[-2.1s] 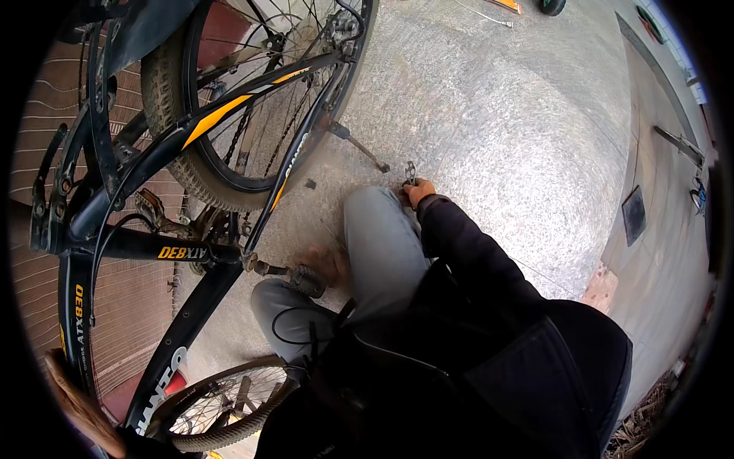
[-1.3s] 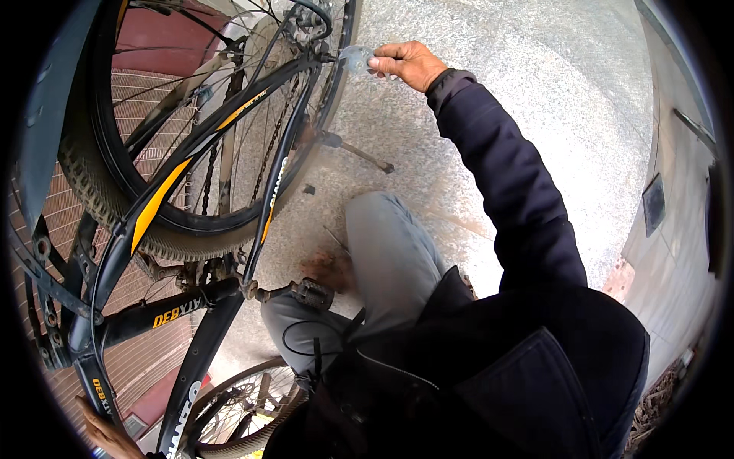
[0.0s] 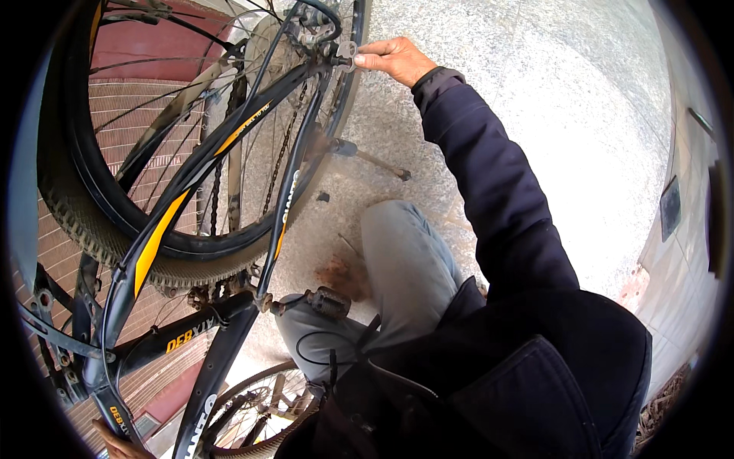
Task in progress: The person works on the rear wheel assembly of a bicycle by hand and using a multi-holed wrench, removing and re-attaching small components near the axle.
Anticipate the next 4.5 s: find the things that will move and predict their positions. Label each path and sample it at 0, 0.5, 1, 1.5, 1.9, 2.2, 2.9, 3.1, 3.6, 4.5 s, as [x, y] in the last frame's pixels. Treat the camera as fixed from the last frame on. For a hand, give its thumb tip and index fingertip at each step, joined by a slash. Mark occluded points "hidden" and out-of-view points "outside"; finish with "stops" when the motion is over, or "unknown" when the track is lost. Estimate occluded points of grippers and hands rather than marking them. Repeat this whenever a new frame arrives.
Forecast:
flat multi-holed metal wrench: [349, 56] [354, 77] [352, 67] [408, 172] [423, 172] [413, 144] [410, 92] [406, 57] [382, 78] [367, 77]
left hand: [115, 410]/[95, 417] [106, 418]/[91, 416] [106, 415]/[91, 415] [98, 419]/[109, 413] [97, 407]/[108, 404] [101, 401]/[104, 391] [102, 408]/[99, 394] [101, 408]/[100, 397] [109, 408]/[90, 398] [98, 412]/[93, 401]
right hand: [354, 62]/[354, 52] [353, 76]/[347, 74] [354, 69]/[351, 64] [406, 174]/[411, 178] [415, 164]/[427, 165] [425, 140]/[427, 122] [436, 79]/[428, 68] [432, 49]/[424, 39] [409, 71]/[398, 63] [382, 67]/[372, 63]

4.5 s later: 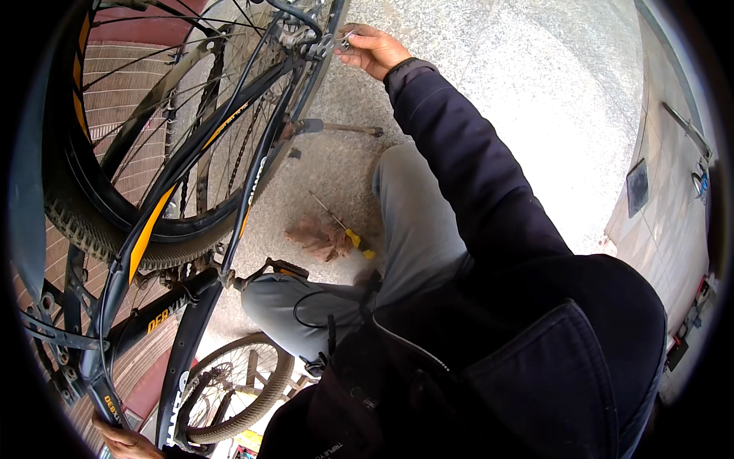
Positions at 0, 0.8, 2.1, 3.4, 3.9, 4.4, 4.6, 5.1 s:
flat multi-holed metal wrench: [334, 45] [330, 52] [329, 51] [336, 49] [320, 88] [313, 102] [318, 107] [329, 88]
right hand: [350, 35]/[339, 32] [327, 69]/[337, 41] [328, 65]/[333, 48] [336, 60]/[350, 49] [298, 113]/[307, 123] [293, 102]/[303, 115] [306, 97]/[310, 105] [318, 98]/[328, 98]

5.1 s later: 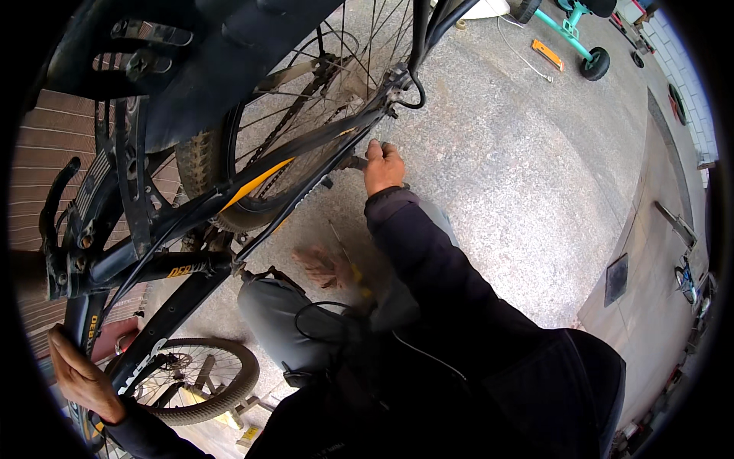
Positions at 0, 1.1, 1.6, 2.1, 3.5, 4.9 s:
flat multi-holed metal wrench: [382, 138] [371, 132] [368, 127] [369, 128] [377, 133] [376, 128]
left hand: [56, 336]/[53, 323] [49, 328]/[42, 318] [46, 321]/[39, 310] [46, 324]/[41, 315] stops
right hand: [372, 143]/[377, 146] [365, 138]/[354, 148] [359, 131]/[352, 139] [366, 132]/[361, 142] [372, 140]/[371, 144] [371, 129]/[367, 140]

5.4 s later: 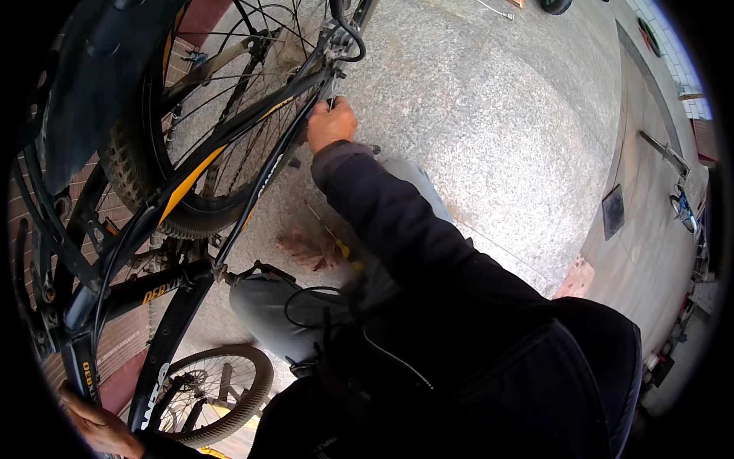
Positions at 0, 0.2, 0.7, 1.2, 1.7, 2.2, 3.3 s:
flat multi-holed metal wrench: [333, 95] [334, 94] [345, 95] [347, 91] [340, 100] stops
right hand: [323, 103]/[332, 101] [324, 101]/[332, 101] [339, 96]/[345, 91] [337, 95]/[347, 87] [329, 106]/[339, 113] stops

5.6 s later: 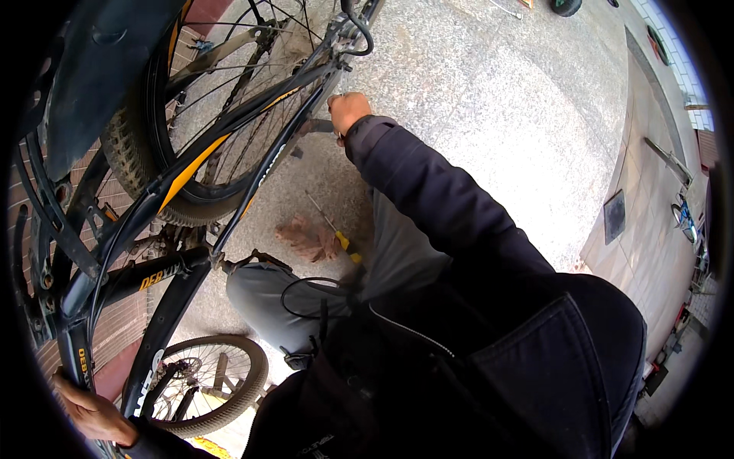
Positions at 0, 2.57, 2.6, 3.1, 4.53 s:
flat multi-holed metal wrench: [341, 91] [360, 80] [356, 75] [379, 35] [378, 105]
left hand: [62, 379]/[54, 370] [61, 361]/[60, 353] [60, 361]/[60, 354] [65, 375]/[59, 363] [64, 373]/[58, 364]
right hand: [326, 100]/[329, 109] [347, 83]/[360, 82] [347, 82]/[360, 78] [378, 40]/[379, 39] [373, 97]/[363, 105]

